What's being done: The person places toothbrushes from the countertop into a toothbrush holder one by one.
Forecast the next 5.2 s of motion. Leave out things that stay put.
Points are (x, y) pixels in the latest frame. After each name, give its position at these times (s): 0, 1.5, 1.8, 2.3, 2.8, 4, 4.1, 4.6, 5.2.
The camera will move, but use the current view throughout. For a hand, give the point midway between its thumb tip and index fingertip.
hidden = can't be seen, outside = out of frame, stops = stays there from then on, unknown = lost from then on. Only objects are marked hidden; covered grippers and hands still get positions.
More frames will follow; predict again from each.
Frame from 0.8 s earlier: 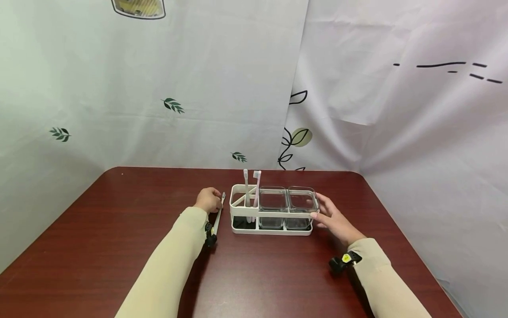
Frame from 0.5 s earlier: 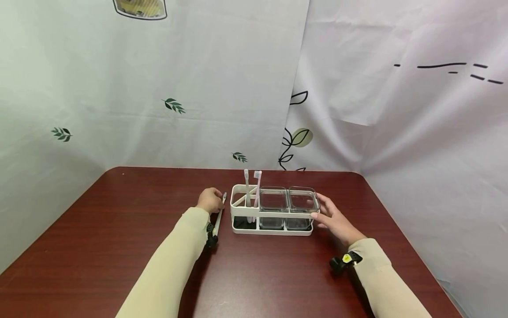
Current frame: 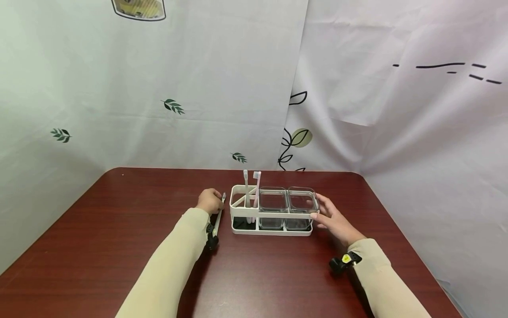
white toothbrush: (219, 216) (213, 209) (213, 206) (214, 195) (214, 185) (226, 174) (229, 176) (240, 183) (244, 191)
left hand: (217, 205) (209, 190) (208, 185) (205, 173) (202, 161) (207, 157) (211, 159) (225, 166) (233, 174)

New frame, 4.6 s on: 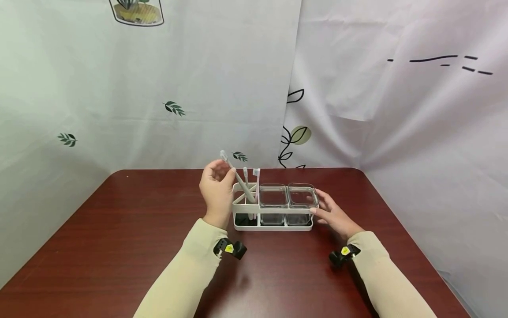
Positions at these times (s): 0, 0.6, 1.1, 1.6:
white toothbrush: (240, 180) (244, 188) (247, 193) hidden
left hand: (225, 165) (233, 172) (237, 177) unknown

